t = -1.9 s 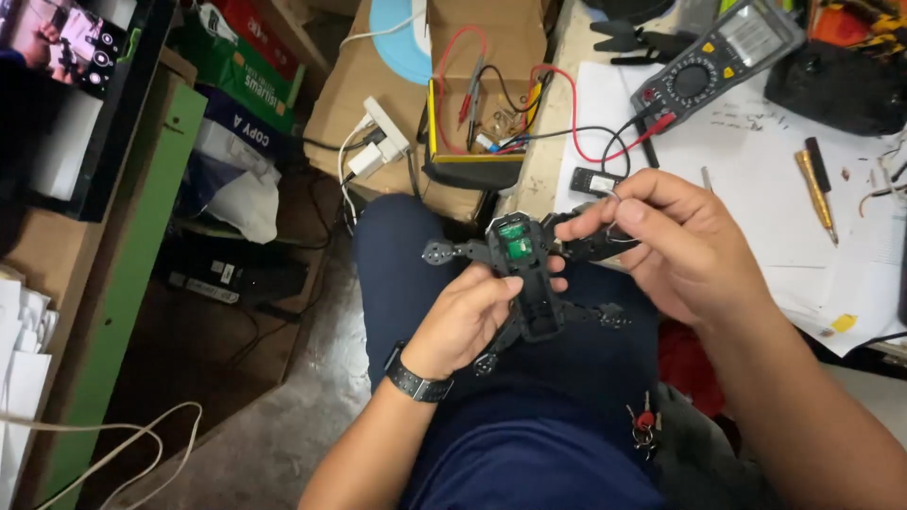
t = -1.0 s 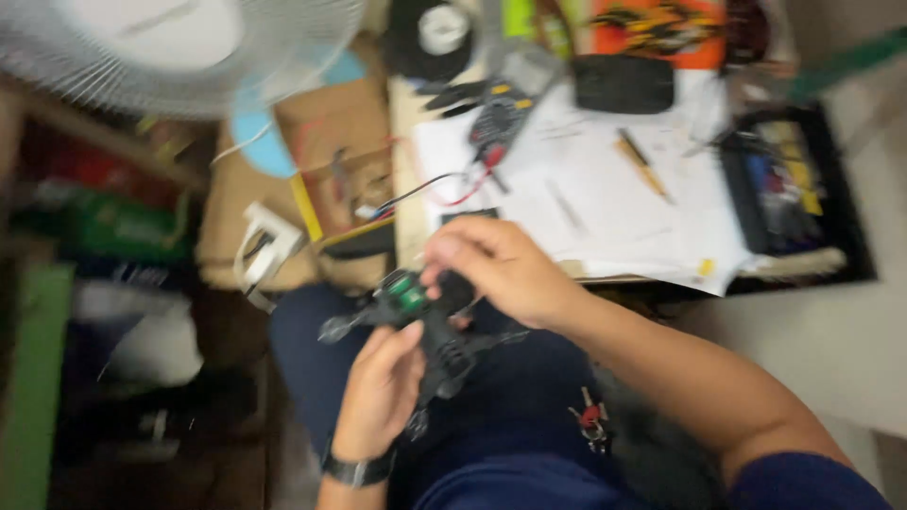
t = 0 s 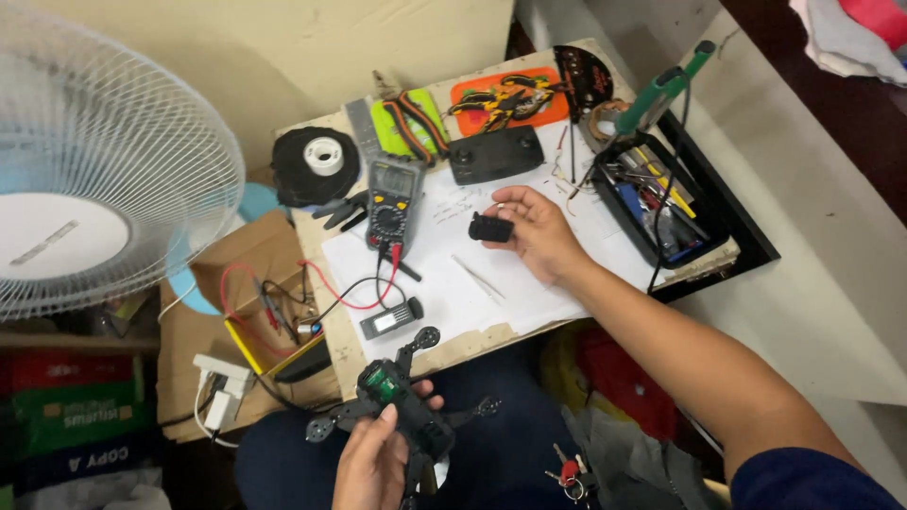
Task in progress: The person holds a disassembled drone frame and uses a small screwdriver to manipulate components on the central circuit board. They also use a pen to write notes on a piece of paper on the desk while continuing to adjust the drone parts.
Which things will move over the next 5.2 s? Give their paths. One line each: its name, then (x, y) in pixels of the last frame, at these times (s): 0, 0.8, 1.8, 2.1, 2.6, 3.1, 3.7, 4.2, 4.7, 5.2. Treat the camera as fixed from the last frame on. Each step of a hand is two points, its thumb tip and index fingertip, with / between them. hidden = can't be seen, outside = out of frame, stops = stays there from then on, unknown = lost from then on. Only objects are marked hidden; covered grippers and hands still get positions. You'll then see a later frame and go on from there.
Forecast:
black drone frame with green circuit board: (407, 409) (423, 372) (410, 362) (408, 377) (394, 378) (387, 387) (375, 396) (362, 415) (339, 442) (332, 455)
small black camera module with wire: (490, 228) (486, 241) (454, 307) (441, 348) (422, 365) (414, 381) (375, 366) (359, 373) (326, 411) (313, 419)
left hand: (390, 406)/(408, 380) (408, 368)/(428, 346) (407, 367)/(418, 342) (411, 380)/(418, 347) (397, 380)/(383, 397) (391, 387)/(389, 379) (374, 396)/(385, 367) (359, 420)/(362, 402) (320, 444)/(349, 412) (301, 451)/(348, 410)
right hand: (497, 211)/(495, 201) (499, 216)/(495, 205) (448, 270)/(439, 261) (423, 310)/(419, 304) (398, 331)/(397, 336) (370, 345)/(368, 353) (357, 359)/(344, 338) (342, 367)/(329, 358) (307, 399)/(296, 406) (310, 390)/(303, 387)

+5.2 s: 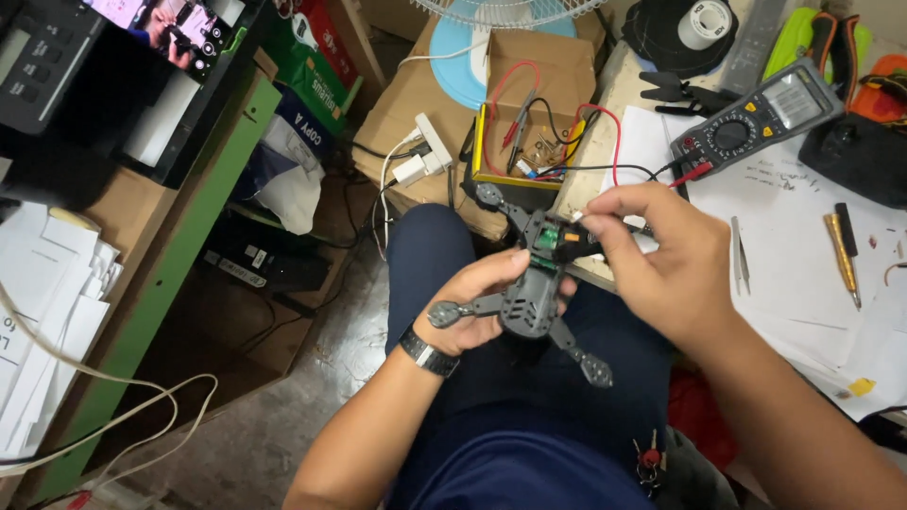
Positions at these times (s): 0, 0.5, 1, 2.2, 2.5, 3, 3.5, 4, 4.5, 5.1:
black drone frame with green circuit board: (536, 280) (573, 252) (583, 254) (559, 242) (547, 240) (540, 244) (539, 243) (550, 242) (552, 240) (558, 248)
small black camera module with wire: (577, 242) (659, 217) (692, 239) (642, 237) (651, 240) (632, 250) (624, 263) (640, 246) (639, 269) (625, 240)
left hand: (524, 256)/(569, 259) (566, 254)/(593, 242) (579, 250)/(609, 251) (567, 240)/(586, 232) (568, 236)/(578, 217) (584, 243)/(569, 219) (579, 239)/(566, 217) (582, 273)/(585, 227) (571, 273)/(576, 213) (557, 293)/(566, 248)
right hand: (597, 218)/(597, 210) (687, 172)/(710, 148) (717, 187)/(729, 169) (602, 231)/(601, 214) (609, 237)/(609, 215) (601, 241)/(599, 229) (591, 243)/(585, 240) (593, 225)/(585, 228) (597, 217)/(588, 226) (588, 218)/(586, 222)

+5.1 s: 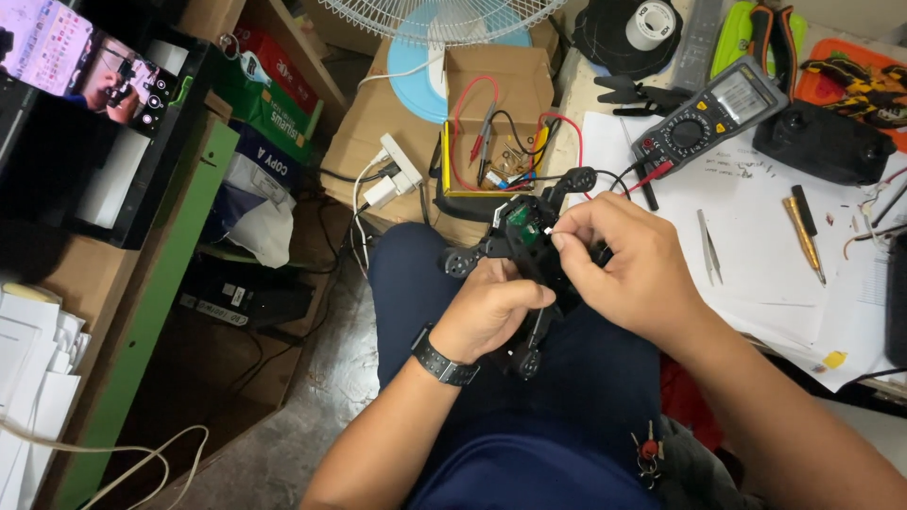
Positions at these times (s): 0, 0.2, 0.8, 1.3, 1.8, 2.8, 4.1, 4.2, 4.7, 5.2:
black drone frame with green circuit board: (537, 255) (539, 257) (544, 272) (549, 279) (548, 288) (548, 297) (545, 252) (541, 248) (529, 243) (529, 241)
small black camera module with wire: (599, 254) (598, 254) hidden hidden (615, 248) (649, 280) (608, 264) (596, 266) (575, 261) (580, 258)
left hand: (541, 300)/(545, 254) (557, 296)/(569, 245) (549, 302)/(564, 226) (549, 304)/(571, 238) (535, 314)/(582, 269) (522, 311)/(584, 289) (585, 282)/(567, 205) (589, 276)/(567, 203) (576, 258)/(547, 202) (570, 245)/(536, 200)
right hand: (561, 234)/(559, 239) (561, 233)/(559, 236) (570, 236)/(568, 237) (582, 243)/(584, 244) (584, 250)/(581, 260) (608, 231)/(607, 248) (571, 249)/(566, 246) (564, 248)/(560, 248) (552, 239)/(549, 241) (550, 239)/(551, 242)

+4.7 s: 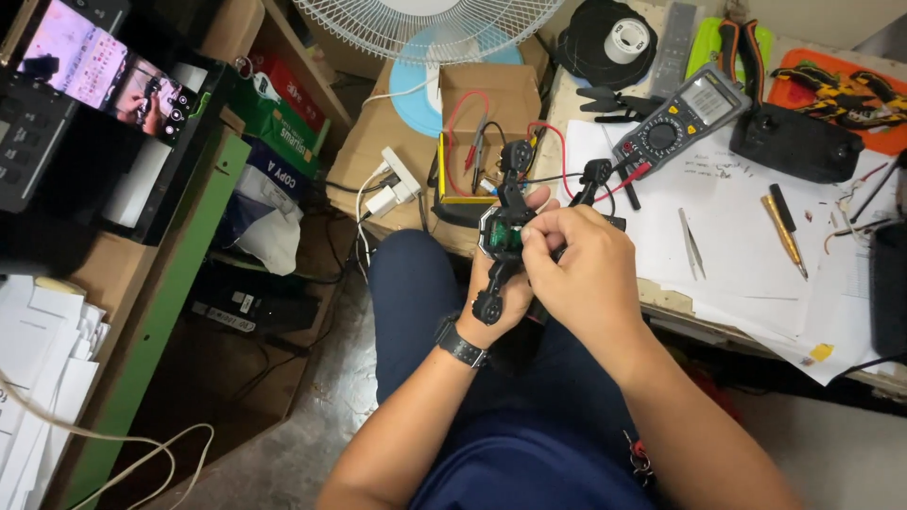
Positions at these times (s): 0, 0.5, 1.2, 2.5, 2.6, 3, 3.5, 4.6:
black drone frame with green circuit board: (516, 238) (517, 237) (516, 249) (497, 248) (495, 247) (488, 249) (532, 288) (552, 272)
small black camera module with wire: (558, 252) (562, 249) hidden (592, 271) (592, 267) (583, 259) (563, 266) hidden
left hand: (560, 251)/(532, 199) (555, 239)/(522, 198) (562, 252)/(520, 211) (536, 237)/(529, 234) (536, 239)/(523, 234) (527, 236)/(513, 228) (566, 310)/(557, 267) (550, 286)/(559, 248)
right hand: (536, 232)/(533, 234) (534, 232)/(535, 235) (529, 242)/(536, 248) (550, 281)/(550, 247) (552, 267)/(547, 249) (540, 249)/(538, 246) (540, 265)/(531, 268) (576, 266)/(573, 271)

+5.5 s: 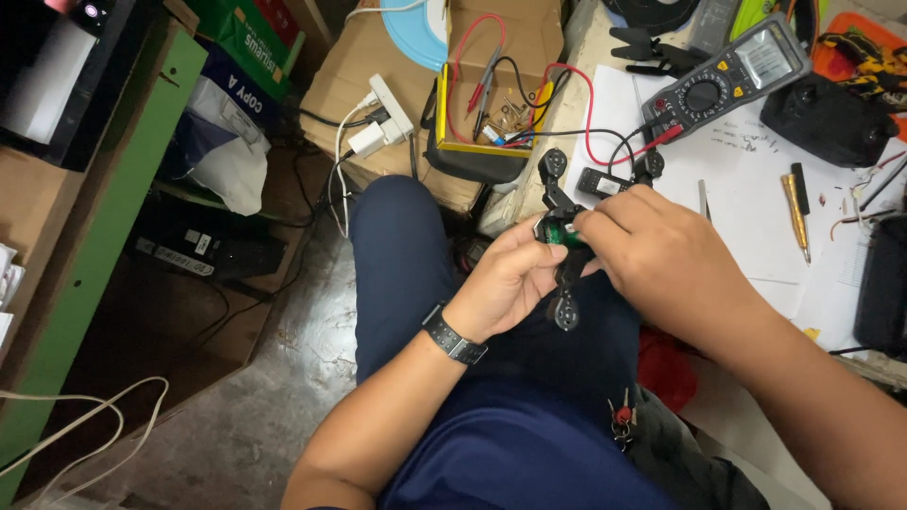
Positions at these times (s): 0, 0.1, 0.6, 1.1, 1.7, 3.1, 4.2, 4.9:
black drone frame with green circuit board: (570, 238) (569, 238) (570, 240) (572, 242) (571, 244) (575, 235) (569, 228) (587, 225)
small black camera module with wire: hidden hidden hidden hidden hidden (620, 238) (596, 244) (597, 253)
left hand: (563, 253)/(578, 223) (563, 252)/(580, 220) (563, 254)/(583, 218) (563, 256)/(584, 221) (563, 256)/(577, 225) (543, 246)/(569, 207) (545, 217)/(562, 203) (566, 213)/(560, 171)
right hand: (590, 253)/(591, 231) (585, 250)/(598, 229) (575, 237)/(592, 224) (592, 232)/(596, 228) (573, 257)/(586, 240) (594, 251)/(608, 171) (587, 254)/(602, 194) (579, 252)/(606, 196)

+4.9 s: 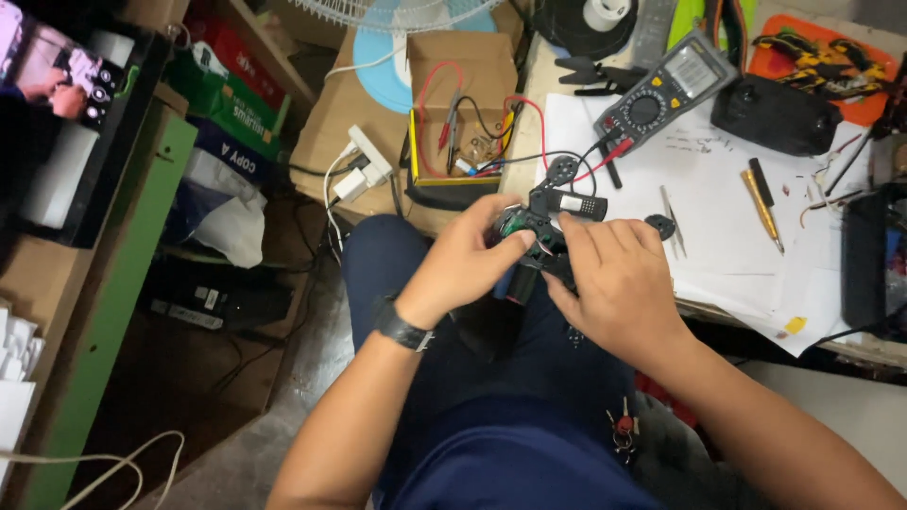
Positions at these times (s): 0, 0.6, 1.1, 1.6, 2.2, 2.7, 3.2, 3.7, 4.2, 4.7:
black drone frame with green circuit board: (550, 244) (531, 247) (546, 258) (600, 266) (612, 272) (605, 273) (605, 270) (619, 267) stops
small black camera module with wire: (563, 269) (541, 268) (561, 276) hidden hidden hidden hidden hidden hidden hidden
gold precision screwdriver: (761, 208) (761, 208) (761, 208) (761, 208) (746, 182) (779, 167) (810, 148) (803, 151) (788, 147) (777, 149)
left hand: (527, 235)/(521, 196) (526, 218)/(534, 237) (553, 236)/(549, 268) (602, 239)/(619, 249) (628, 247)/(637, 260) (619, 246)/(633, 255) (617, 247)/(629, 253) (629, 257)/(633, 253) (623, 260)/(627, 261) (635, 256)/(646, 252)
right hand: (547, 270)/(561, 216) (516, 281)/(554, 215) (574, 277)/(567, 246) (771, 202)/(767, 190) (749, 199)/(752, 198) (743, 176)/(757, 167) (768, 148)/(791, 139) (769, 150)/(791, 140) (746, 147)/(767, 142) (737, 152)/(752, 144)

